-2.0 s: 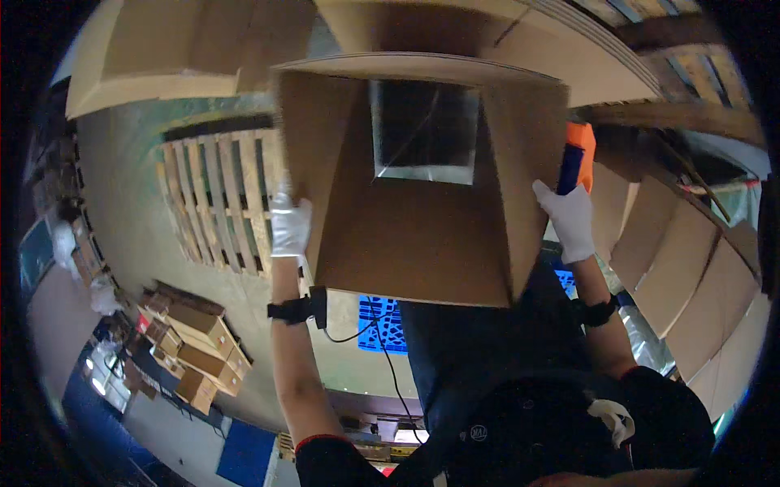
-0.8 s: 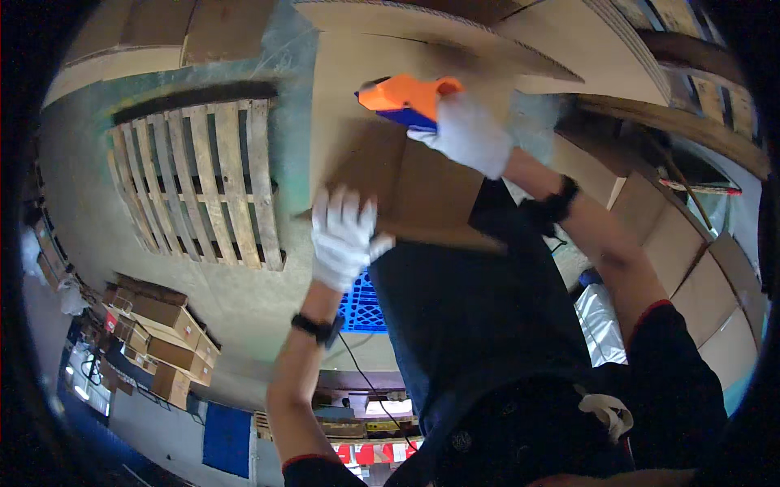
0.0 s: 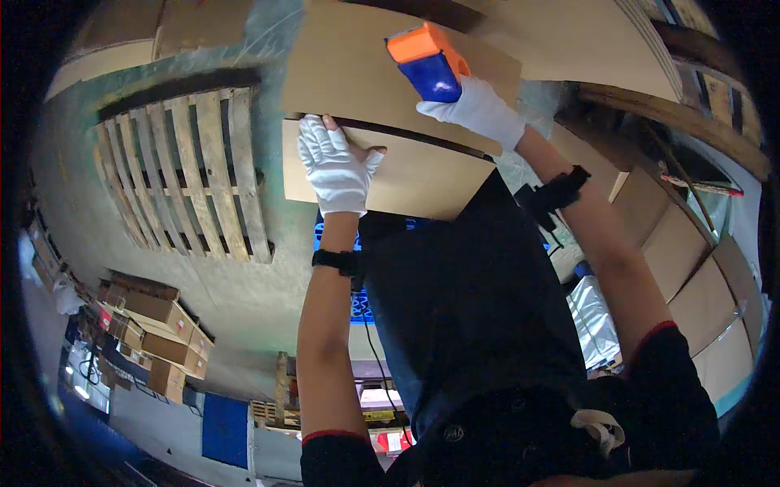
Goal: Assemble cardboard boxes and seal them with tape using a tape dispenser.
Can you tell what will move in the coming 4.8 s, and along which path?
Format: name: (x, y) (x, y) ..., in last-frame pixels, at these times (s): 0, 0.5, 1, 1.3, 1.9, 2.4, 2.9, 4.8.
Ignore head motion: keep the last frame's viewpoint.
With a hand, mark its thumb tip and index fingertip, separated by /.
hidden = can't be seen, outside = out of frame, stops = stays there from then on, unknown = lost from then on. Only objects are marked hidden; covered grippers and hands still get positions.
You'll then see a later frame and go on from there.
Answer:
orange and blue tape dispenser: (429, 63) (429, 127) (448, 141) (447, 154) (457, 154) (360, 109) (349, 120) hidden
brown cardboard box: (396, 116) (390, 115) (401, 112) (386, 119) (400, 113) (412, 118) (404, 117) (211, 303)
left hand: (382, 150)/(324, 116) (384, 136)/(356, 100) (411, 118)/(421, 112) (194, 143)/(206, 136) (442, 156)/(445, 143) (262, 96)/(257, 97) (296, 97)/(294, 94) outside/(202, 486)
right hand: (422, 108)/(441, 94) (435, 148)/(439, 149) (453, 156)/(464, 159) (452, 171)/(469, 166) (465, 173)/(471, 158) (348, 135)/(395, 139) (341, 136)/(386, 144) (484, 176)/(468, 171)

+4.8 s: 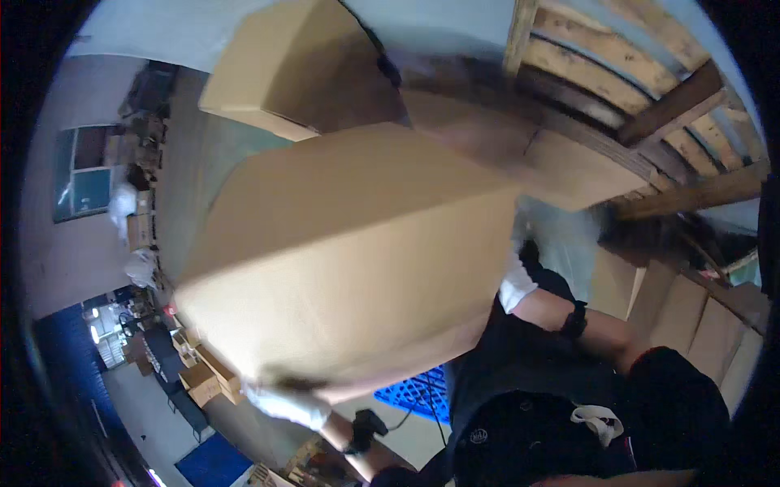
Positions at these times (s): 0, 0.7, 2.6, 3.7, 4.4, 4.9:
orange and blue tape dispenser: hidden outside (567, 241) (467, 224) (499, 174) (482, 219)
brown cardboard box: (353, 262) (217, 79) (184, 96) stops
brown cardboard box: (536, 156) (536, 156) (475, 234) (472, 240) (465, 228) (465, 228)
left hand: (254, 392)/(243, 373) (187, 136)/(159, 161) (406, 226)/(402, 222) (443, 317)/(433, 294) (466, 255)/(422, 241) (473, 244)/(456, 218)
right hand: (481, 249)/(475, 248) (332, 29)/(354, 42) (552, 262)/(573, 241) (479, 235)/(480, 232) (482, 199)/(496, 182) (482, 230)/(491, 238)

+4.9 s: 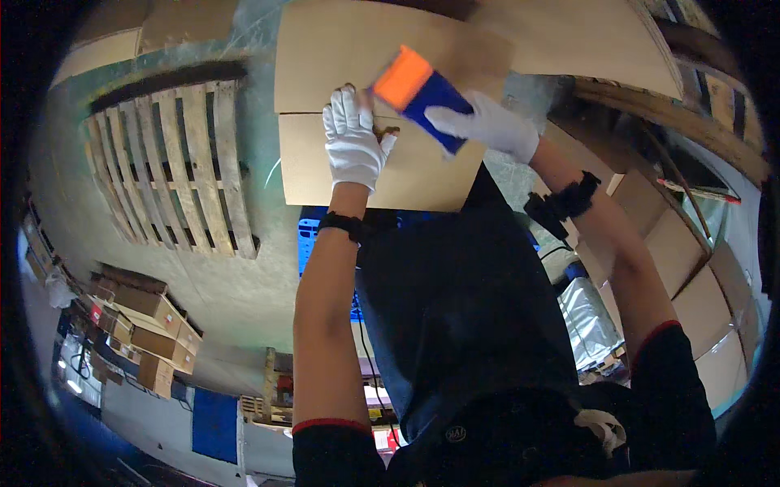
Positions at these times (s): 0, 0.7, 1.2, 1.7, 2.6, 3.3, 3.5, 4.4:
orange and blue tape dispenser: (420, 96) (422, 131) (335, 124) (425, 135) (503, 144) hidden hidden hidden
brown cardboard box: (384, 110) (387, 112) (387, 119) (403, 116) (384, 109) (432, 130) (354, 168) (209, 339)
left hand: (395, 130)/(363, 89) (371, 123)/(379, 117) (279, 102)/(249, 93) (298, 99)/(290, 99) (501, 146)/(504, 131) (279, 214)/(254, 181) (179, 248)/(190, 220) (225, 376)/(213, 359)
right hand: (424, 119)/(435, 128) (431, 156)/(448, 150) (329, 145)/(381, 144) (421, 152)/(460, 163) (489, 150)/(500, 148) (561, 148)/(553, 145) (557, 125)/(549, 122) unknown

